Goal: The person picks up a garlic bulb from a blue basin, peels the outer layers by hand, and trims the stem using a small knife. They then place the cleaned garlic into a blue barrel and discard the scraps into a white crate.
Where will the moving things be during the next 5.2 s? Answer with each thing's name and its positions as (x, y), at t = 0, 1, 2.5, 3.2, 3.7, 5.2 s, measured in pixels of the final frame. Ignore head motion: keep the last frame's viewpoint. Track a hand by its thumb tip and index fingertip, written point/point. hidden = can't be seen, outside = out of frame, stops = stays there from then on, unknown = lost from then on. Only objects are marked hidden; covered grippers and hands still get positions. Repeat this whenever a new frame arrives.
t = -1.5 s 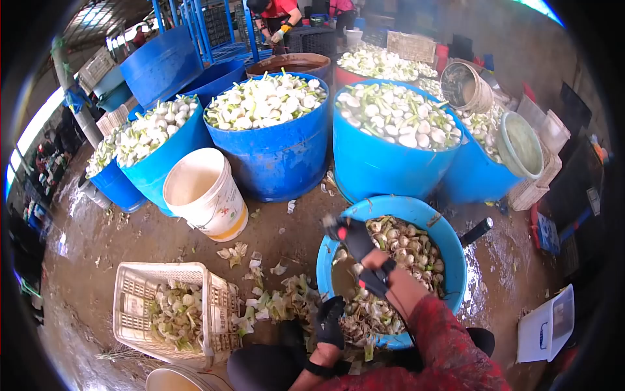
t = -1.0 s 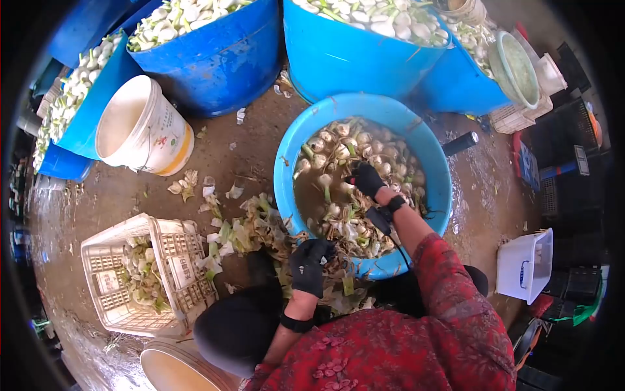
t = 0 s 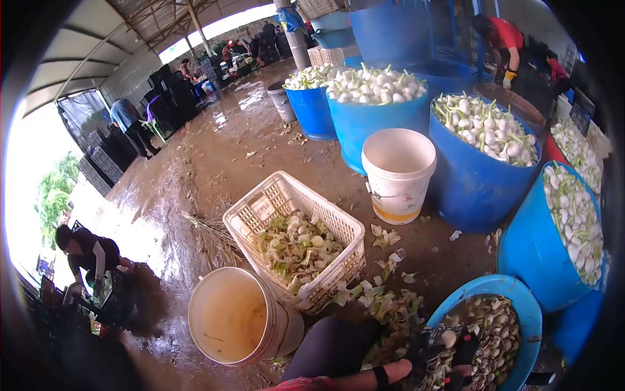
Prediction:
garlic bulb with stem: (448, 338) (436, 363) (431, 351) (430, 365) (425, 347) hidden
left hand: (443, 344)/(441, 337) (438, 351)/(442, 356) (431, 332)/(449, 338) (438, 347)/(451, 357) (423, 332)/(433, 333) (446, 343)/(449, 345)
right hand: (465, 329)/(463, 339) (445, 368)/(445, 369) (424, 380)/(441, 363) (435, 376)/(442, 375) (410, 390)/(420, 374) (455, 359)/(463, 348)

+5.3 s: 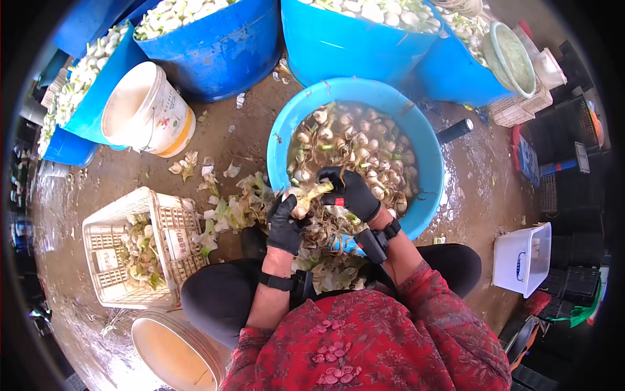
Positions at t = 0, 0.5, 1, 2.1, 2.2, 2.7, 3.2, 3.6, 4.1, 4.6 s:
garlic bulb with stem: (301, 203) (304, 212) (306, 221) (303, 229) (298, 227) (303, 238) (290, 211) (310, 221) hidden hidden
left hand: (291, 198)/(297, 192) (322, 225)/(294, 201) (286, 208)/(304, 203) (289, 218)/(299, 206) (287, 217)/(296, 199) (292, 217)/(305, 208) (267, 208)/(277, 198) (320, 227)/(315, 217) (312, 209)/(313, 205) (305, 204)/(304, 200)
right hand: (324, 198)/(321, 181) (318, 197)/(317, 217) (324, 224)/(322, 218) (331, 223)/(331, 210) (328, 239)/(318, 216) (321, 242)/(319, 229) (330, 277)/(326, 270) (319, 224)/(316, 207) (327, 118)/(326, 116) (314, 158)/(314, 153)

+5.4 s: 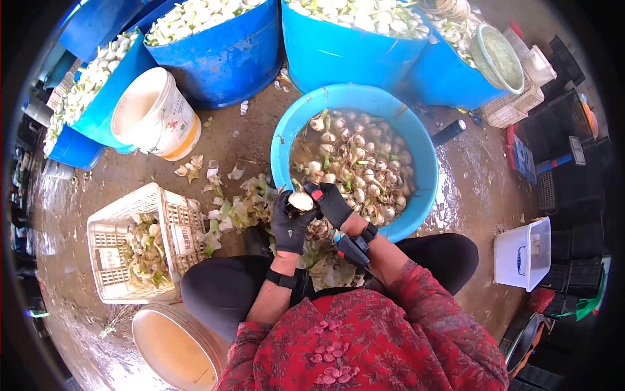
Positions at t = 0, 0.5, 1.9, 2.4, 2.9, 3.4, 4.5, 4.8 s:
garlic bulb with stem: (301, 201) (298, 210) (303, 207) (298, 209) (304, 213) hidden hidden hidden
left hand: (315, 211)/(292, 191) (286, 206)/(296, 203) (315, 216)/(299, 197) (278, 201)/(290, 193) (287, 204)/(295, 197) (285, 200)/(287, 194) (290, 194)/(293, 193) (317, 210)/(295, 192)
right hand: (309, 184)/(307, 201) (315, 214)/(320, 213) (318, 201)/(319, 198) (338, 189)/(331, 188) (304, 227)/(301, 204) (306, 129)/(309, 117) (325, 186)/(325, 183) (322, 193)/(314, 197)

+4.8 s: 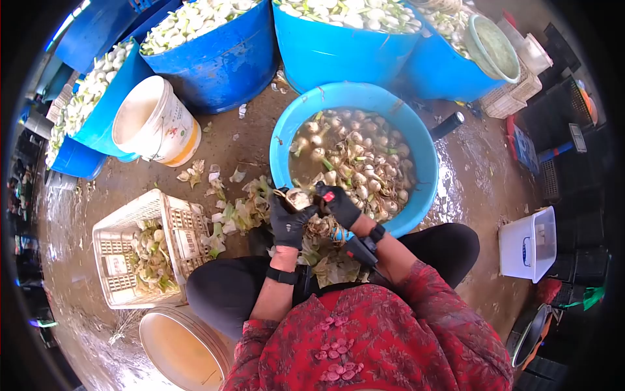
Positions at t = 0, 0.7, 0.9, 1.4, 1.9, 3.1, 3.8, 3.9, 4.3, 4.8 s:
garlic bulb with stem: (298, 199) (295, 205) (299, 205) (309, 203) (294, 210) (284, 205) hidden hidden hidden hidden
garlic bulb with stem: hidden hidden hidden hidden hidden hidden hidden hidden (301, 176) (297, 195)
left hand: (316, 208)/(293, 191) (280, 193)/(290, 192) (285, 194)/(302, 196) (302, 199)/(305, 193) (286, 204)/(293, 194) (265, 198)/(270, 195) (286, 192)/(293, 191) (285, 191)/(291, 189) (282, 189)/(289, 190) (308, 202)/(289, 188)
right hand: (320, 191)/(312, 196) (313, 213)/(317, 211) (316, 211)/(316, 203) (322, 199)/(325, 192) (318, 212)/(314, 193) (314, 231)/(307, 212) (311, 157)/(314, 143) (315, 164)/(315, 161) (317, 175)/(316, 166) (326, 181)/(321, 190)

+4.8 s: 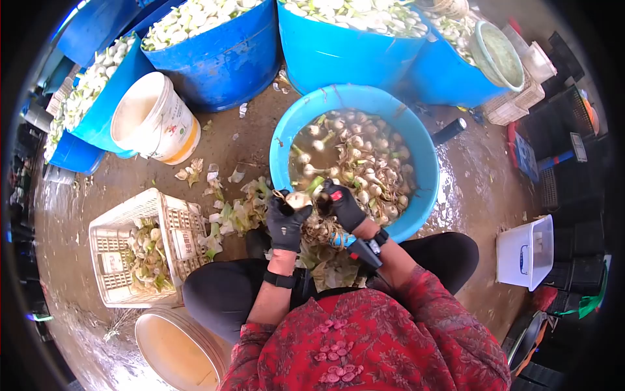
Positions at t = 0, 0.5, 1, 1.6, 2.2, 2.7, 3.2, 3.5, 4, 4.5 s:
garlic bulb with stem: (298, 200) (300, 207) (302, 208) (311, 213) (309, 215) (295, 210) (295, 226) (296, 225) (291, 217) hidden
left hand: (308, 208)/(290, 193) (303, 211)/(292, 196) (304, 202)/(309, 199) (314, 222)/(305, 194) (314, 222)/(307, 201) (282, 204)/(286, 187) (284, 211)/(289, 184) (281, 210)/(289, 185) (270, 203)/(277, 186) (276, 203)/(279, 192)
right hand: (328, 187)/(322, 195) (315, 206)/(311, 200) (320, 209)/(317, 200) (323, 212)/(318, 203) (323, 197)/(323, 194) (332, 188)/(330, 192) (310, 226)/(302, 206) (314, 228)/(317, 219) (307, 230)/(303, 200) (313, 137)/(311, 126)

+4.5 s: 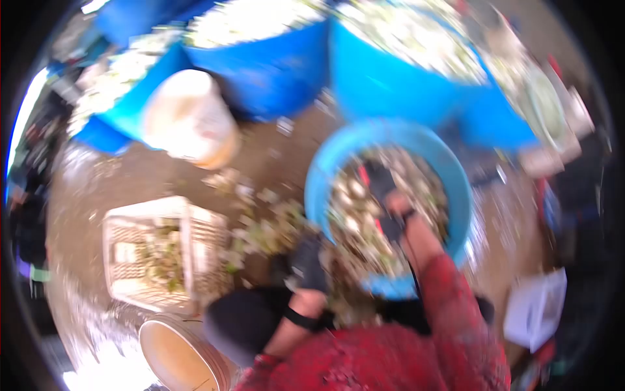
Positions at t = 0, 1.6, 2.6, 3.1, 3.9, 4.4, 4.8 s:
garlic bulb with stem: hidden (336, 247) (342, 262) (345, 257) (345, 263) (325, 155) hidden
left hand: (315, 247)/(319, 236) (340, 258)/(329, 237) (326, 247)/(340, 247) (349, 262)/(342, 248) (350, 271)/(342, 249) (356, 262)/(349, 251) (350, 256)/(348, 252)
right hand: (360, 178)/(360, 166) (344, 260)/(345, 246) (354, 270)/(353, 256) (362, 262)/(363, 255) (357, 257)/(355, 245) (342, 156)/(342, 149) (333, 155)/(341, 163)

